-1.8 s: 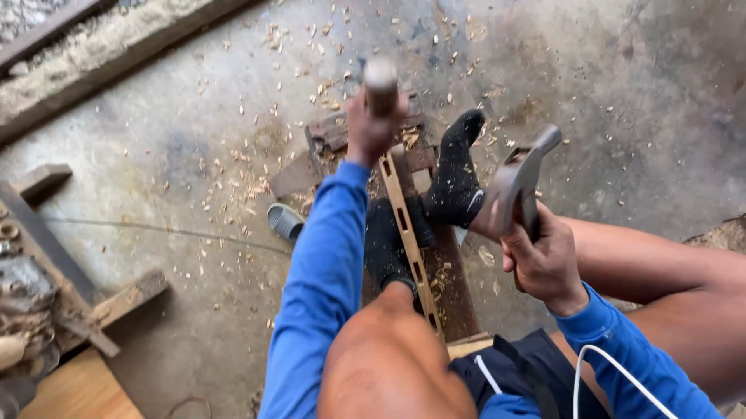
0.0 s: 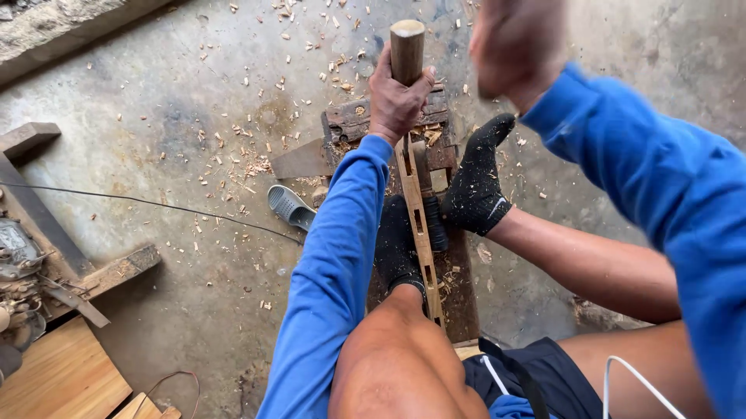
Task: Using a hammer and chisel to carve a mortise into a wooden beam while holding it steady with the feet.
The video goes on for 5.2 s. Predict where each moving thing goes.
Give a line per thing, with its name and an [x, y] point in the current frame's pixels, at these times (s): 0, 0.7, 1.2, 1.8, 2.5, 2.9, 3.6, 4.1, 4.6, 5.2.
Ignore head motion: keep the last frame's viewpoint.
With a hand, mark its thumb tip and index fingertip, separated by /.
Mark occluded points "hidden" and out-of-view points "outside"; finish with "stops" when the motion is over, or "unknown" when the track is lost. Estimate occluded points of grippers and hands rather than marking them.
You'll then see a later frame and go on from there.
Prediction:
claw hammer: hidden hidden outside [456, 99] [491, 262] [495, 255] [519, 235] [441, 207] [466, 202] [497, 288]
chisel with plain wooden handle: [406, 76] [392, 88] [388, 80] [439, 240] [391, 160] [410, 148] [414, 146] [399, 133] [385, 122] [421, 265]
left hand: [433, 67]/[415, 48] [422, 87]/[406, 72] [417, 77]/[403, 61] [441, 209]/[445, 185] [426, 153]/[411, 145] [441, 150]/[432, 149] [441, 149]/[431, 144] [425, 165]/[418, 159] [417, 129]/[410, 126] [441, 262]/[429, 260]
right hand: [459, 1]/[471, 11] [434, 141]/[482, 111] [470, 88]/[463, 87] [448, 119]/[465, 133] [484, 275]/[482, 287] [484, 271]/[479, 280] [502, 282]/[496, 265] [456, 246]/[483, 227] [463, 236]/[489, 222] [485, 307]/[479, 311]

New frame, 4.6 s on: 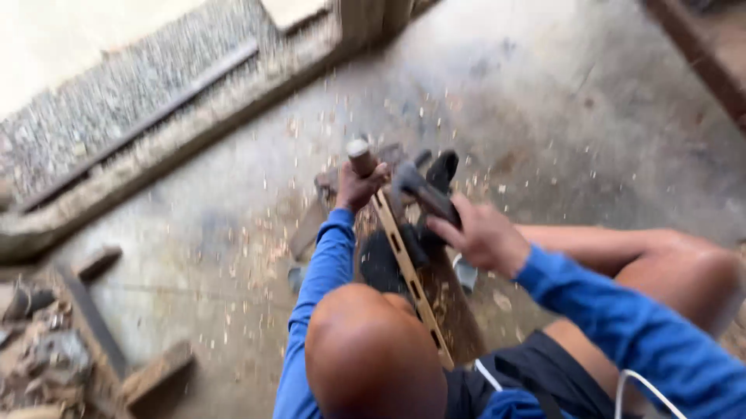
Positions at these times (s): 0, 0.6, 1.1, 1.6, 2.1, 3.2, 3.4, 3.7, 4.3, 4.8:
claw hammer: [429, 198] [490, 280] [489, 272] [491, 267] [490, 261] [474, 265] [472, 268] [484, 298] [439, 273] [423, 269]
chisel with plain wooden handle: [364, 165] [412, 263] [412, 257] [336, 198] [380, 187] [370, 208] [394, 237] [407, 235] [407, 244] [403, 235]
left hand: [389, 166]/[383, 165] [428, 257]/[418, 257] [429, 269]/[429, 261] [360, 185]/[352, 181] [385, 190]/[386, 177] [388, 214]/[365, 199] [415, 235]/[402, 219] [426, 236]/[419, 227] [419, 241]/[418, 233] [414, 242]/[417, 233]
right hand: [433, 222]/[453, 211] [483, 297]/[483, 307] [485, 289]/[480, 295] [486, 280]/[479, 288] [485, 279]/[480, 287] [468, 284]/[464, 290] [469, 291]/[467, 290] [472, 306]/[485, 280] [449, 291]/[455, 281] [441, 277]/[446, 262]

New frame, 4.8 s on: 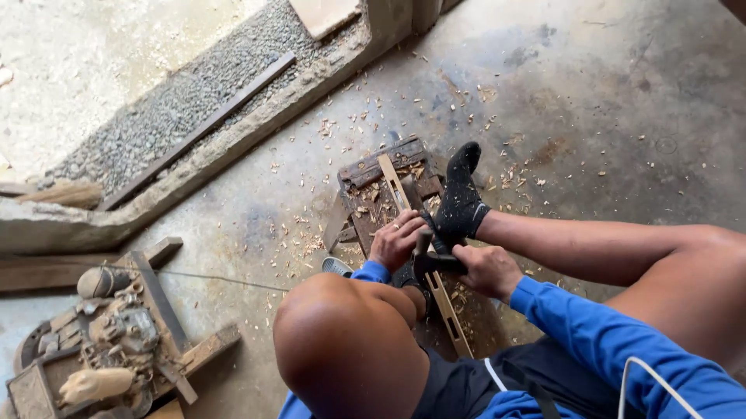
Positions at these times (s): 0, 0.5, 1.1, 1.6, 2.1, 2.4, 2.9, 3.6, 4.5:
claw hammer: [437, 262] [445, 261] [460, 303] [443, 266] [492, 321] [492, 323] [446, 283] [452, 310] [453, 272]
chisel with plain wooden handle: [413, 227] [400, 207] [415, 244] [411, 238] [421, 246] [420, 244] [419, 249] [420, 241] [356, 161]
left hand: [424, 234]/[426, 225] [412, 204]/[410, 193] [432, 242]/[426, 238] [424, 243]/[430, 237] [426, 246]/[433, 239] [426, 246]/[434, 238] [428, 248]/[433, 240] [423, 242]/[432, 233] [377, 156]/[367, 151]
right hand: [455, 271]/[460, 255] [444, 279]/[458, 268] [452, 314]/[457, 293] [463, 281]/[468, 267] [474, 310]/[483, 290] [473, 311]/[480, 292] [474, 271]/[477, 271] [472, 322]/[477, 299] [453, 287]/[475, 284]

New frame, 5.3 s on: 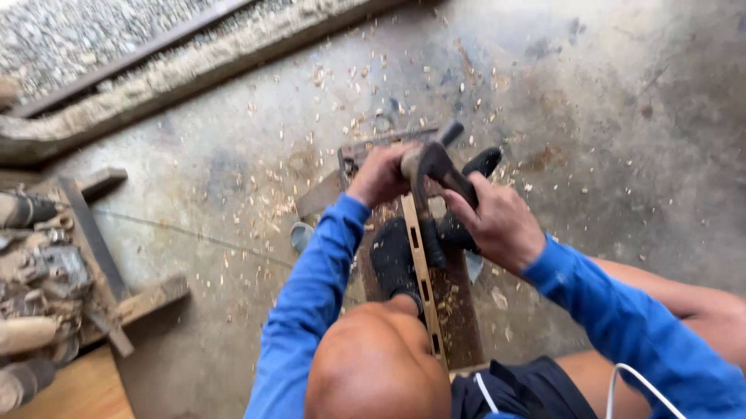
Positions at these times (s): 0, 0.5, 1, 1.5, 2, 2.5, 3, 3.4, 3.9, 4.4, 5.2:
claw hammer: [443, 171] [502, 272] [501, 259] [502, 269] [463, 159] [506, 247] [494, 257] [491, 269] [522, 295] [516, 298] [514, 295]
chisel with plain wooden handle: [408, 164] [389, 159] [381, 109] [431, 157] [427, 163] [388, 132] [346, 164] [344, 180] [361, 177] [374, 193] [374, 193]
chisel with black-wrapped handle: [430, 236] [430, 236] [430, 236] [430, 236] [430, 236] [430, 236] [430, 236] [430, 236] [430, 236] [442, 239] [449, 151]
left hand: [428, 183]/[423, 161] [420, 155]/[414, 154] [401, 100]/[396, 107] [446, 150]/[435, 131] [449, 169]/[435, 153] [405, 114]/[396, 117] [375, 158]/[366, 149] [333, 163]/[318, 159] [378, 175]/[348, 166] [432, 252]/[445, 203] [446, 161]/[441, 130]
right hand: [448, 206]/[469, 201] [505, 279]/[493, 290] [506, 268]/[486, 281] [510, 273]/[490, 283] [485, 182]/[492, 187] [512, 249]/[493, 266] [500, 261]/[484, 278] [495, 278]/[484, 294] [519, 305]/[505, 317] [512, 309]/[499, 323] [511, 307]/[498, 319]

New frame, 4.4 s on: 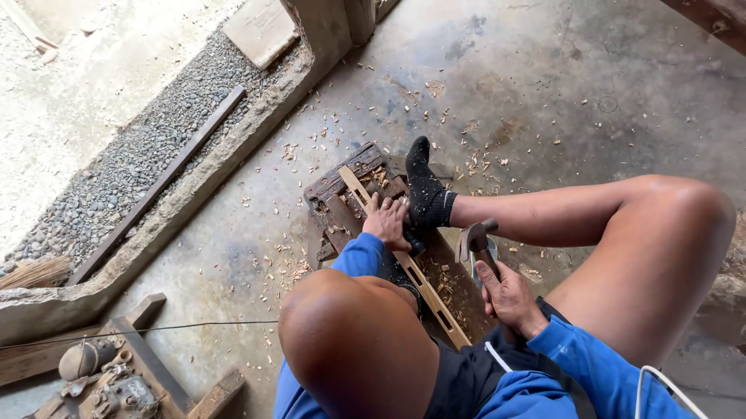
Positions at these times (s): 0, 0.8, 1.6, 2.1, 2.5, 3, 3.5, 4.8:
claw hammer: [483, 254] [477, 251] [437, 213] [374, 155] [349, 173] [373, 201] [401, 182] [376, 161]
chisel with black-wrapped handle: [402, 230] [339, 153] [348, 148] [346, 151] [334, 184] [340, 203] [343, 166] [342, 188]
left hand: [410, 248]/[405, 202] [365, 164]/[356, 143] [383, 155]/[371, 144] [384, 170]/[372, 152] [369, 184]/[362, 177] [368, 194]/[361, 189] [376, 172]/[371, 167] [378, 197]/[369, 189]
right hand: [480, 264]/[480, 282] [476, 262]/[475, 279] [439, 221]/[436, 238] [390, 169]/[399, 166] [380, 185]/[386, 179] [377, 219]/[398, 212] [398, 199]/[405, 212] [384, 192]/[403, 188]

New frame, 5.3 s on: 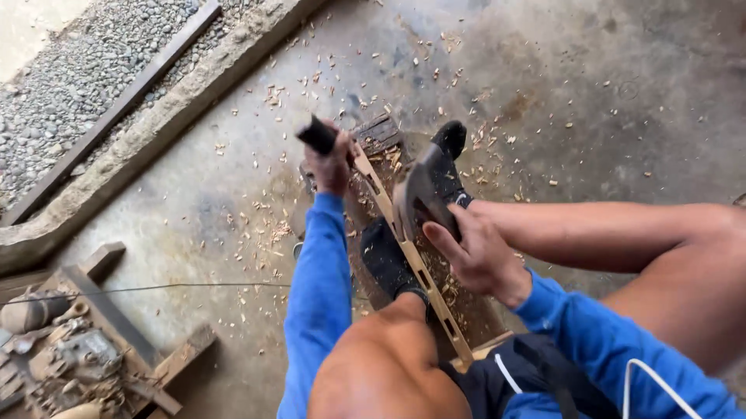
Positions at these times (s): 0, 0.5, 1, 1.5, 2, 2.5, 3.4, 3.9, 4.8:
claw hammer: [424, 200] [453, 180] [455, 162] [457, 163] [401, 155] [371, 176] [469, 219] [445, 216] [438, 216]
chisel with black-wrapped handle: [325, 142] [363, 151] [366, 151] [368, 151] [357, 164] [337, 167] [297, 175] [327, 187] [345, 205]
left hand: [353, 142]/[343, 137] [386, 146]/[379, 145] [388, 146]/[380, 144] [391, 147]/[382, 142] [387, 160]/[380, 145] [357, 164]/[367, 154] [313, 164]/[284, 150] [355, 171]/[327, 164] [368, 186]/[355, 185]
right hand: [425, 231]/[438, 227] [456, 207]/[448, 216] [459, 192]/[444, 189] [460, 189]/[444, 191] [408, 186]/[431, 181] [387, 203]/[408, 187] [469, 227]/[465, 248] [446, 231]/[447, 249] [440, 232]/[441, 247]

